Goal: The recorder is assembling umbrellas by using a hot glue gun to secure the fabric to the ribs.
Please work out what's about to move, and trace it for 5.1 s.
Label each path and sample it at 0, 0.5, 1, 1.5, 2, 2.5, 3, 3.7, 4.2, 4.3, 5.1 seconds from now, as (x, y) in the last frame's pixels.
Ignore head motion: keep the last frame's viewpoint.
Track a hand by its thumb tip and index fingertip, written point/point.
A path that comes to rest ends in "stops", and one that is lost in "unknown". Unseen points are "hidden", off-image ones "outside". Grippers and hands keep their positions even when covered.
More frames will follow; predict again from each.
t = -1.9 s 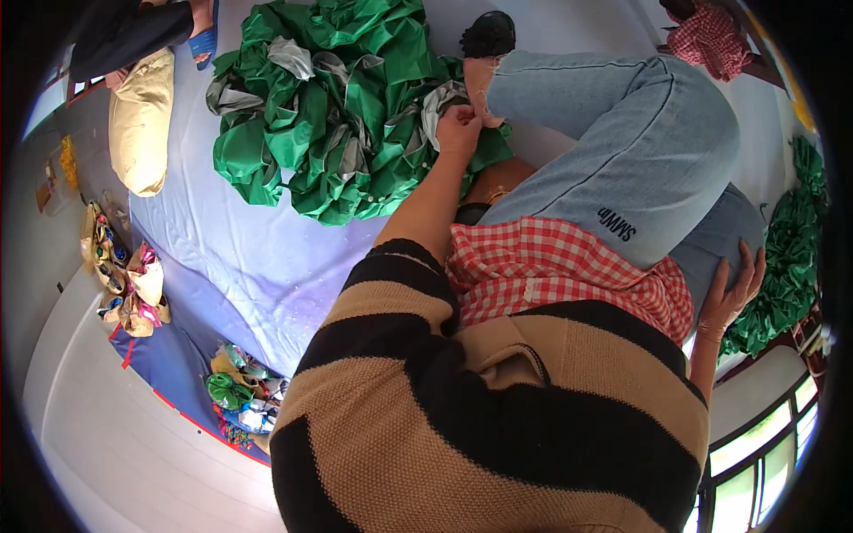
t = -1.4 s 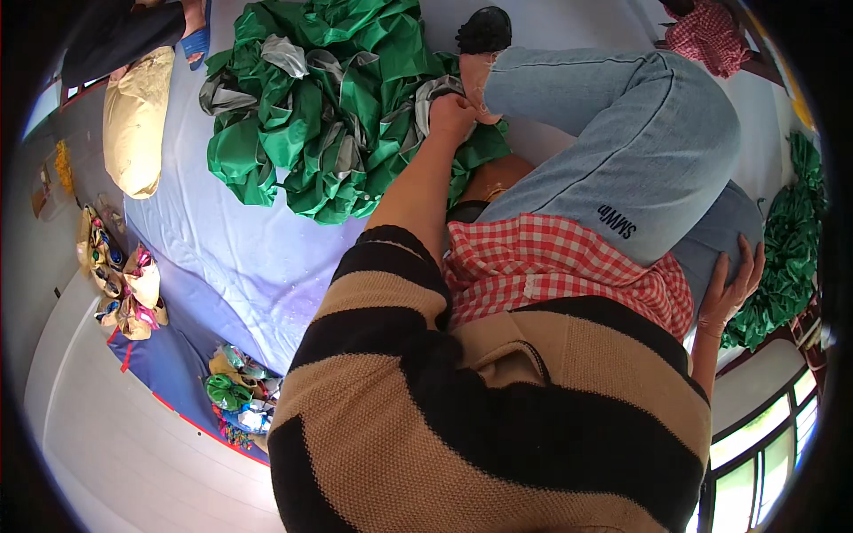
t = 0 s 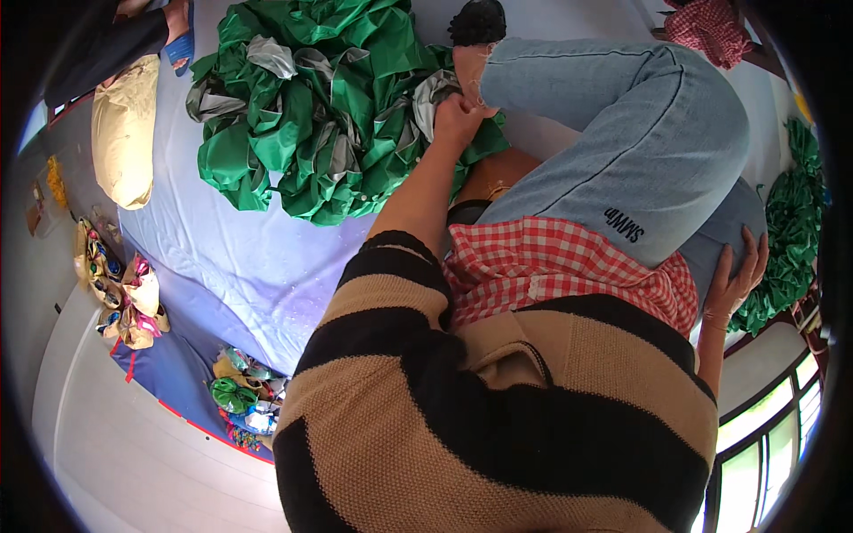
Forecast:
left hand: (474, 112)/(465, 112) (467, 106)/(462, 97) (494, 112)/(466, 103) (494, 115)/(470, 115) (484, 109)/(469, 104) (470, 98)/(486, 97) (475, 109)/(483, 105) (477, 108)/(484, 107) (467, 108)/(463, 103) stops

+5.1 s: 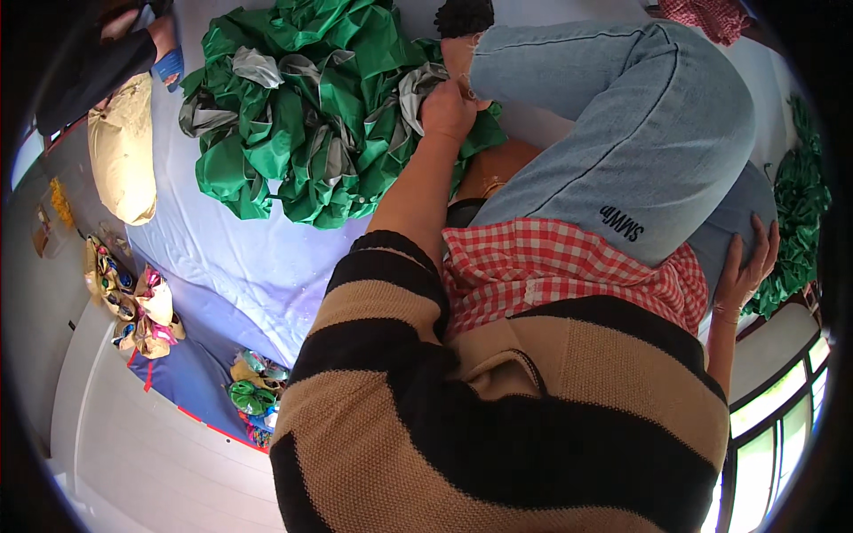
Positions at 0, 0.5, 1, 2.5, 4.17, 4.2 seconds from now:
left hand: (467, 99)/(458, 93) (486, 105)/(461, 91) (487, 106)/(459, 98) (485, 112)/(464, 105) (465, 98)/(455, 99) (465, 98)/(455, 99)

